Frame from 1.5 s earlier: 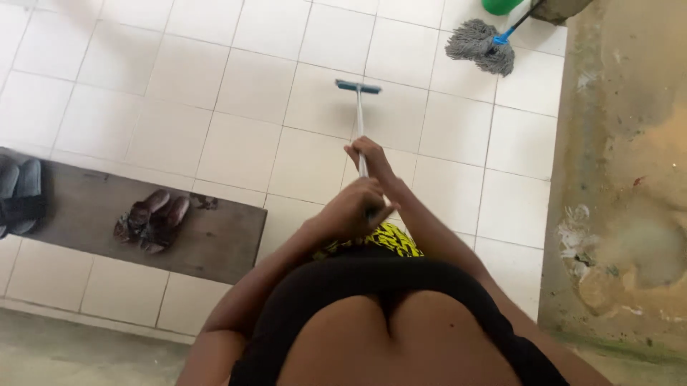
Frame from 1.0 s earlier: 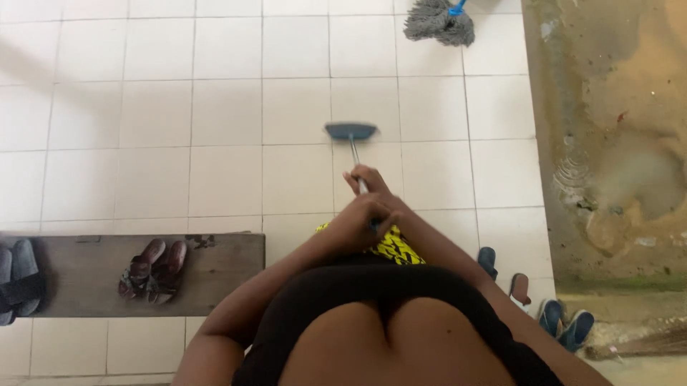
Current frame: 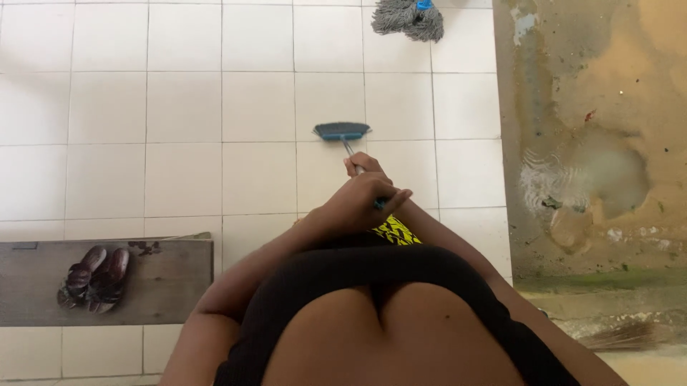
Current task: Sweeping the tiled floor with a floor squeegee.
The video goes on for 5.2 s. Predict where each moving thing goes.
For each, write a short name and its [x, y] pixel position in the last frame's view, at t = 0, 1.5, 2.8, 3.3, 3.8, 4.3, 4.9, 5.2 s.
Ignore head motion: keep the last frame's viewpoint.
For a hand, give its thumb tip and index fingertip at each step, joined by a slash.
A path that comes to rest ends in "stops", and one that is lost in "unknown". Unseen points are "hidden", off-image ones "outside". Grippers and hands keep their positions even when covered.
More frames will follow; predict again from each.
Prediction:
blue-headed floor broom with metal handle: [348, 148] [382, 99] [274, 95] [276, 45] [232, 83] [247, 34] [240, 47] [252, 26]
left hand: [408, 199]/[397, 209] [459, 165]/[440, 180] [317, 131]/[294, 149] [299, 117]/[280, 127] [232, 97]/[215, 112] [278, 87]/[268, 98] [245, 38]/[241, 63] [274, 46]/[272, 65]
right hand: [346, 164]/[352, 161] [378, 128]/[380, 117] [290, 134]/[284, 117] [286, 77]/[288, 84] [244, 125]/[248, 126] [258, 81]/[261, 78] [249, 100]/[252, 96] [260, 63]/[263, 68]

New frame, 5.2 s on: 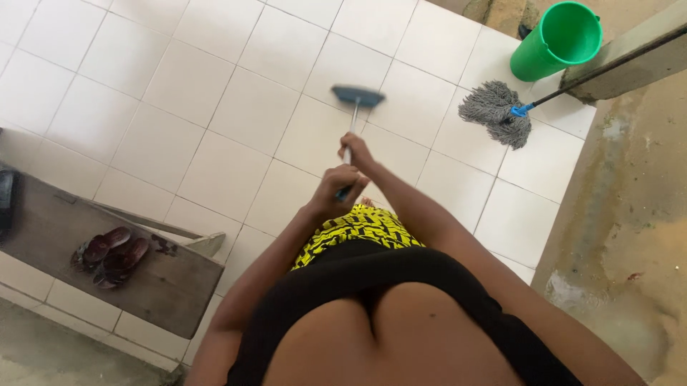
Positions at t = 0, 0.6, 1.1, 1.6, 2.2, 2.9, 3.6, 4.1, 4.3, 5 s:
blue-headed floor broom with metal handle: [353, 123] [409, 147] [437, 101] [447, 139] [442, 96] [398, 75] [314, 56] [341, 27] [341, 31] [395, 1]
left hand: [367, 180]/[356, 193] [436, 214]/[407, 221] [452, 185]/[426, 190] [490, 206]/[460, 211] [455, 159]/[427, 167] [387, 144]/[369, 142] [306, 62]/[296, 77] [326, 80]/[307, 84] [329, 104]/[306, 107] [386, 47]/[369, 54]
right hand: [344, 138]/[344, 142] [385, 175]/[387, 176] [409, 130]/[413, 131] [420, 163]/[426, 165] [419, 115]/[420, 118] [384, 102]/[387, 103] [307, 99]/[309, 98] [334, 67]/[340, 67] [332, 83]/[337, 82] [380, 43]/[384, 44]

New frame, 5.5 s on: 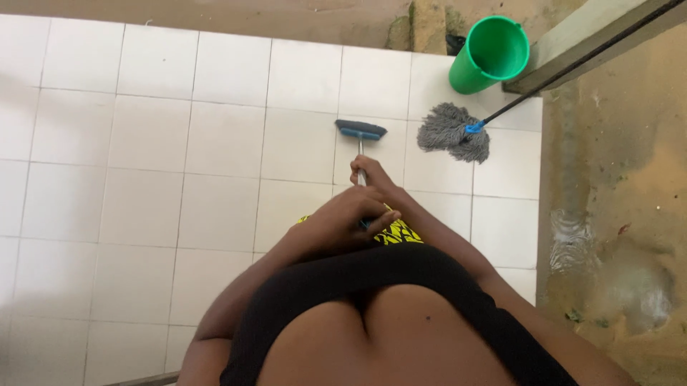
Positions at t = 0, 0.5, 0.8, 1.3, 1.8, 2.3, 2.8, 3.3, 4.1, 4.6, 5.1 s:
blue-headed floor broom with metal handle: [361, 149] [386, 95] [406, 107] [410, 95] [397, 90] [388, 77] [348, 111] [319, 91] [246, 107] [263, 62] [267, 87]
left hand: [397, 222]/[380, 227] [410, 180]/[389, 184] [443, 204]/[420, 207] [432, 168]/[410, 173] [450, 174]/[424, 180] [415, 158]/[394, 163] [396, 166]/[375, 180] [347, 163]/[327, 173] [247, 145]/[230, 161] [259, 142]/[237, 153] [263, 150]/[244, 161]
right hand: [350, 178]/[354, 173] [369, 122]/[373, 121] [382, 141]/[391, 142] [385, 126]/[393, 127] [374, 125]/[376, 126] [372, 106]/[374, 106] [329, 154]/[337, 153] [316, 119]/[318, 120] [254, 141]/[263, 141] [266, 103]/[275, 100] [269, 120]/[280, 124]

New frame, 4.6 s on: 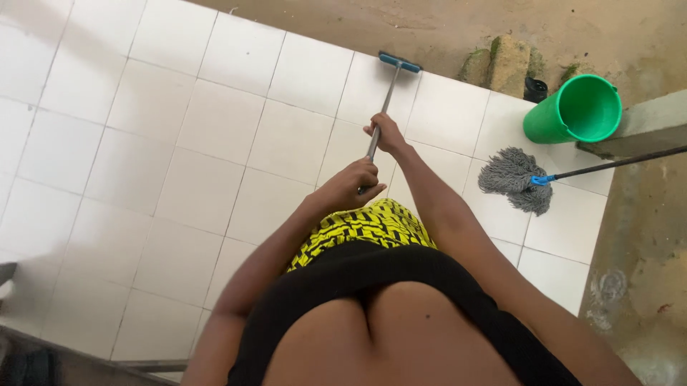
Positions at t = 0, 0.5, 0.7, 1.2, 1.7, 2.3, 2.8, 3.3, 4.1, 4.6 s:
blue-headed floor broom with metal handle: [388, 101] [395, 132] [408, 113] [423, 70] [389, 90] [421, 45] [400, 106] [389, 71] [389, 252] [361, 201]
left hand: [385, 189]/[360, 195] [407, 211]/[382, 215] [411, 198]/[389, 199] [451, 149]/[424, 160] [460, 114]/[438, 136] [476, 110]/[452, 129] [501, 112]/[469, 141] [462, 127]/[442, 140] [515, 381]/outside [431, 296]/[424, 314]
right hand: [364, 130]/[373, 128] [371, 153]/[380, 157] [383, 136]/[390, 140] [386, 109]/[394, 111] [371, 113]/[378, 125] [387, 92]/[392, 92] [368, 152]/[382, 149] [375, 108]/[378, 106] [381, 270]/[379, 270] [349, 219]/[357, 213]

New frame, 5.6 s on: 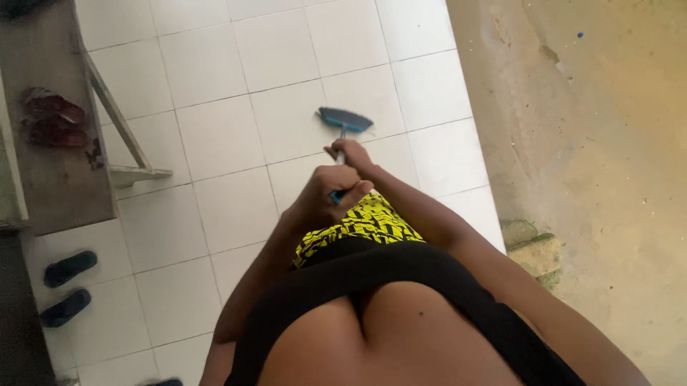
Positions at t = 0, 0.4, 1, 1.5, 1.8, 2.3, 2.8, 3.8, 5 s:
blue-headed floor broom with metal handle: [342, 133] [394, 92] [400, 121] [402, 62] [311, 44] [282, 62] [312, 32] outside outside
left hand: [366, 184]/[344, 195] [404, 182]/[380, 189] [439, 176]/[418, 183] [391, 134]/[365, 139] [295, 107]/[254, 115] [224, 97]/[223, 104] [284, 87]/[263, 92] outside/[309, 3] outside
right hand: [327, 151]/[334, 157] [364, 118]/[371, 122] [372, 147]/[383, 154] [373, 96]/[378, 100] [295, 95]/[307, 103] [270, 106]/[276, 110] [308, 70]/[317, 77] [341, 24]/[350, 35] [395, 3]/[392, 12]

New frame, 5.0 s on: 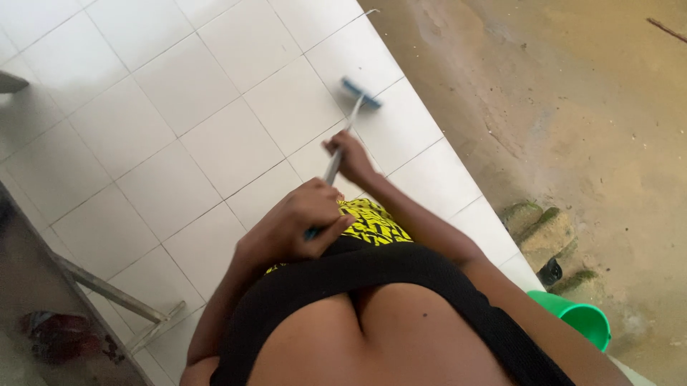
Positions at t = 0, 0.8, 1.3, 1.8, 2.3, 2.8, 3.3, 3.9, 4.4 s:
blue-headed floor broom with metal handle: [350, 122] [332, 47] [250, 70] [297, 27] [280, 47] outside outside outside outside
left hand: [351, 221]/[325, 231] [313, 132]/[295, 139] [234, 115]/[211, 126] [259, 110]/[234, 109] [235, 116]/[214, 119] [277, 42]/[258, 47] outside outside outside
right hand: [336, 136]/[337, 144] [322, 81]/[326, 89] [252, 106]/[264, 110] [294, 62]/[297, 68] [275, 89]/[282, 94] [306, 30]/[313, 36] [259, 16]/[273, 24] outside [231, 25]/[243, 33]

